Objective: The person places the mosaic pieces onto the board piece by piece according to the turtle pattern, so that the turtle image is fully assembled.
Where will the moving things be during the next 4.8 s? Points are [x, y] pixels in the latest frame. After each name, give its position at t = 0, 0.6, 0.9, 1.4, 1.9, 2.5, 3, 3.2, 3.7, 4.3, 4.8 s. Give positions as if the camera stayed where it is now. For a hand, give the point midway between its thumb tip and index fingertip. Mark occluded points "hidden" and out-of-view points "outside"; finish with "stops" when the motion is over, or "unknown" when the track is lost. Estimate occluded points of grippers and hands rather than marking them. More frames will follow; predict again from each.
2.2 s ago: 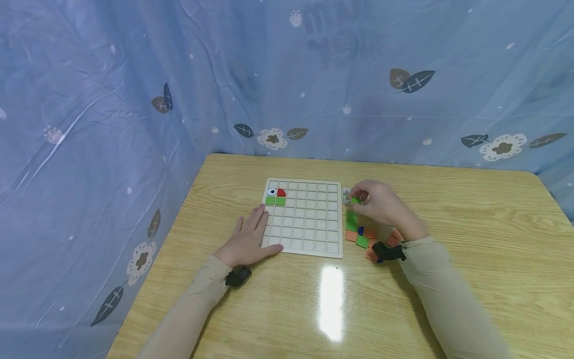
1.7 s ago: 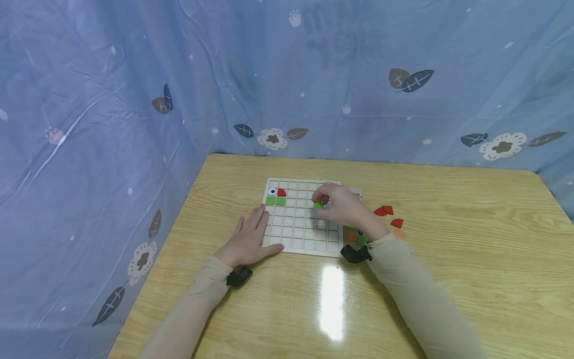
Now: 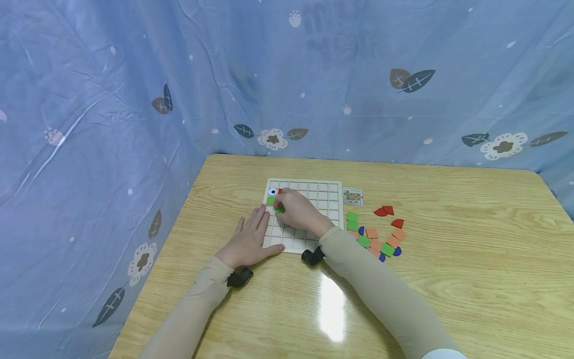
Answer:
right hand: [277, 213] [279, 212] [287, 213] [308, 213] [343, 213] [384, 209] [398, 214] [396, 217] [395, 219] [395, 222] [388, 216]

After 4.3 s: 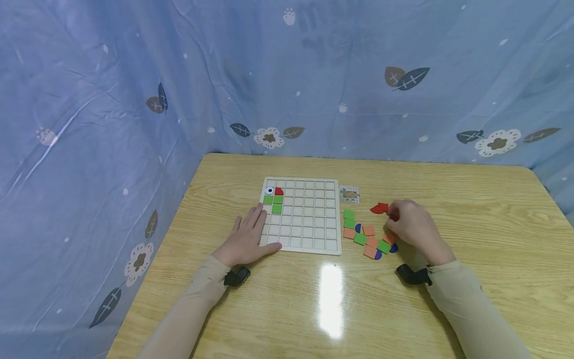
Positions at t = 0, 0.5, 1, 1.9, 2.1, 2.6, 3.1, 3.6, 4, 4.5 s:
red quarter-circle tile: hidden [391, 213] [353, 213] [284, 218] [277, 217] stops
right hand: [392, 220] [384, 213] [352, 216] [282, 222] [276, 221] [274, 220] [273, 220] [273, 219] [273, 219] [291, 217]

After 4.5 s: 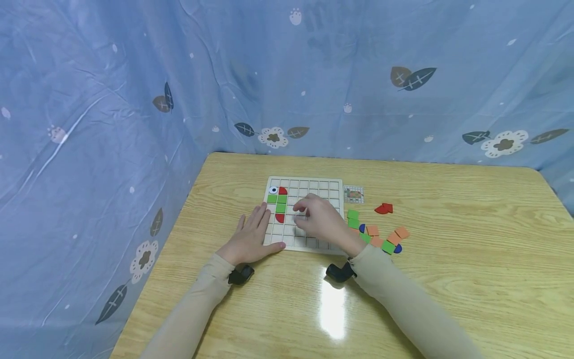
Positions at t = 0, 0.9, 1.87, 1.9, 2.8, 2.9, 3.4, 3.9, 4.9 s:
orange square tile: [402, 232] hidden [401, 233] [401, 233] [402, 233] [402, 233] [394, 225] [368, 219] [309, 212]
right hand: [296, 216] [372, 221] [406, 236] [405, 236] [400, 237] [399, 237] [393, 231] [367, 224] [309, 216]

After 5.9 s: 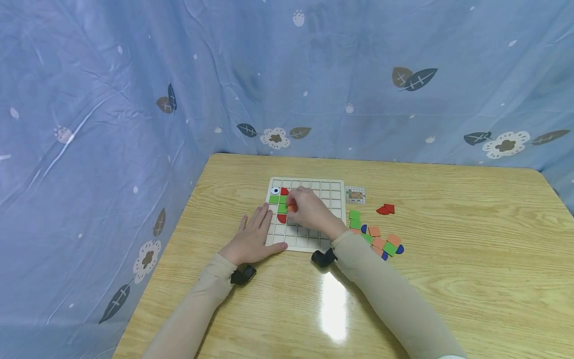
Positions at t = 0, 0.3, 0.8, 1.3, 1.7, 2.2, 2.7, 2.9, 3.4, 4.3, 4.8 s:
right hand: [290, 210] [291, 211] [291, 212] [293, 213] [302, 215] [328, 220] [356, 216] [367, 217] [374, 225] [372, 231] [369, 228]

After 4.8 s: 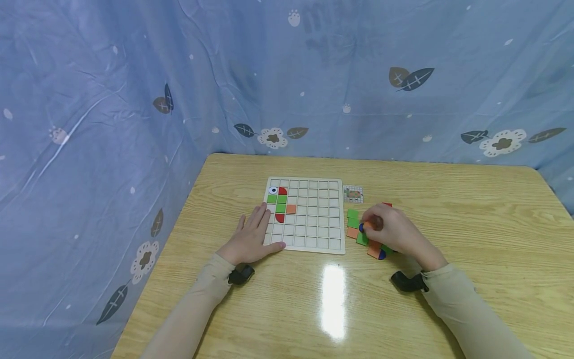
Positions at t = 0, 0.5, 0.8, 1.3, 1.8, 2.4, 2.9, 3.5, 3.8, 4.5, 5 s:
orange square tile: [369, 226] [357, 222] [347, 219] [318, 215] [294, 213] [291, 216] stops
right hand: [366, 227] [356, 223] [345, 221] [317, 217] [292, 216] [290, 220] [287, 221] [296, 223] [309, 227] [352, 230] [379, 228]

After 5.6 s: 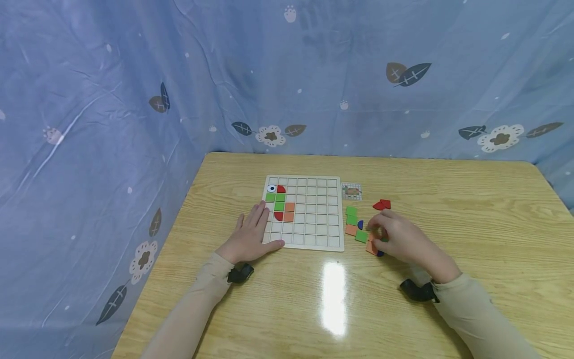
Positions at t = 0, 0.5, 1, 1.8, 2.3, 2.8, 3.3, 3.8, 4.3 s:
orange square tile: [373, 237] [377, 235] [377, 233] [359, 214] [324, 204] [302, 206] stops
right hand: [374, 237] [374, 236] [374, 235] [356, 219] [323, 209] [302, 209] [300, 211] [301, 212] [329, 197]

